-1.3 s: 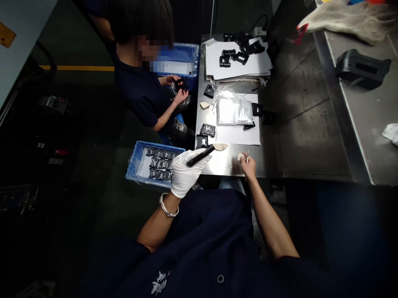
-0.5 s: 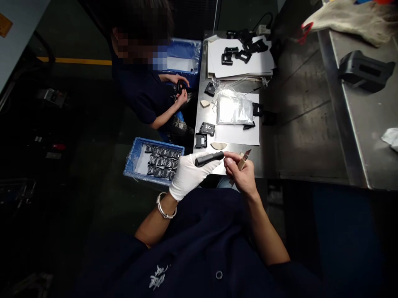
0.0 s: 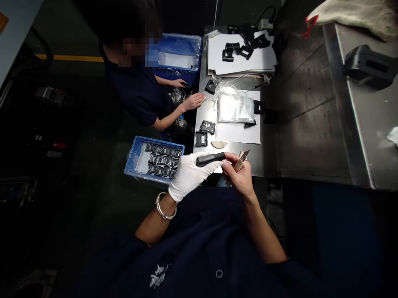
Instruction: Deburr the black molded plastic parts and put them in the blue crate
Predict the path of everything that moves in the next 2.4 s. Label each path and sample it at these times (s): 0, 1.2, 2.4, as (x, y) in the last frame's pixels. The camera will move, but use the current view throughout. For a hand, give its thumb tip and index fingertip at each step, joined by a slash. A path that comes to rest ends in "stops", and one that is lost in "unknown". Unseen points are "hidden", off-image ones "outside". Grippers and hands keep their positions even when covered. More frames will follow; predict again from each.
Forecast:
black molded plastic part: (211, 158) (210, 169) (211, 171)
metal utility knife: (239, 164) (236, 170) (233, 183)
left hand: (223, 163)/(218, 155) (219, 171)/(221, 163) (202, 160)/(205, 161)
right hand: (222, 162)/(218, 156) (221, 166)/(216, 156) (227, 167)/(230, 177)

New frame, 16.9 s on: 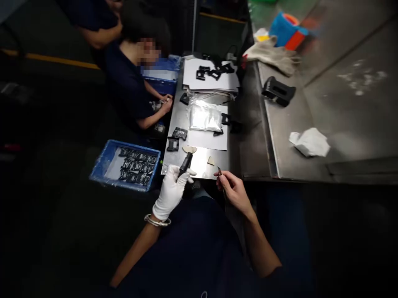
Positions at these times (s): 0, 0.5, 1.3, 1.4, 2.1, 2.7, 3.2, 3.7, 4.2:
black molded plastic part: (185, 164) (185, 159) (189, 154) (188, 153) (188, 151) (190, 155) (192, 160) (192, 157) (192, 155)
metal utility knife: (222, 182) (206, 163) (210, 169) (210, 168) (211, 164) (215, 162) (219, 161) (224, 156) (210, 170)
left hand: (188, 172)/(185, 173) (190, 166)/(188, 167) (192, 164)/(190, 163) (192, 164)/(190, 162) (191, 163)/(189, 162) (191, 167)/(190, 165) (191, 170)/(189, 170) (187, 168)/(186, 168) (188, 166)/(187, 166)
right hand: (220, 177)/(215, 176) (200, 162)/(200, 165) (197, 162)/(201, 166) (196, 161)/(200, 166) (197, 157)/(202, 162) (201, 154)/(206, 160) (205, 151)/(209, 157) (214, 150)/(214, 157) (195, 163)/(199, 167)

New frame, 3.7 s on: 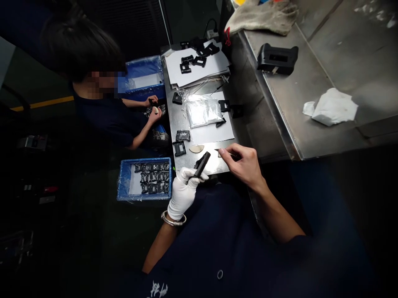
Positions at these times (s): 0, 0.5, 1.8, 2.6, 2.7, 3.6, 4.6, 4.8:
black molded plastic part: (201, 165) (200, 162) (199, 159) (193, 169) (193, 170) (188, 168) stops
metal utility knife: (233, 155) (223, 174) (221, 161) (223, 157) (222, 157) (220, 164) (220, 172) (219, 172)
left hand: (199, 177)/(198, 177) (199, 174)/(198, 174) (205, 169)/(193, 155) (209, 175)/(196, 152) (209, 175)/(196, 152) (208, 174)/(194, 151) (208, 180)/(190, 152) (209, 180)/(190, 151)
right hand: (220, 152)/(223, 158) (205, 171)/(210, 172) (207, 164)/(212, 166) (210, 156)/(206, 153) (208, 157)/(205, 154) (205, 165)/(202, 163) (204, 176)/(201, 174) (204, 174)/(201, 171)

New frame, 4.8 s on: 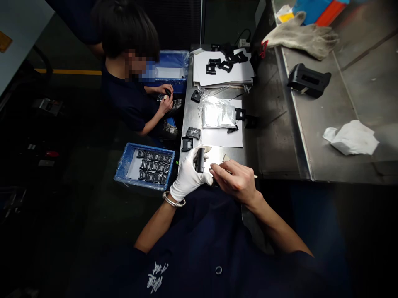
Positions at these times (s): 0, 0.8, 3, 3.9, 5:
black molded plastic part: (200, 160) (201, 161) (202, 159) (203, 165) (191, 166)
metal utility knife: (230, 172) (228, 175) (228, 163) (233, 162) (212, 175)
left hand: (218, 177)/(205, 147) (214, 179)/(206, 146) (190, 147)/(201, 149) (187, 149)/(199, 149) (175, 152)/(189, 153)
right hand: (215, 171)/(212, 168) (212, 172)/(210, 173) (214, 162)/(212, 153) (214, 160)/(219, 168) (200, 178)/(201, 174)

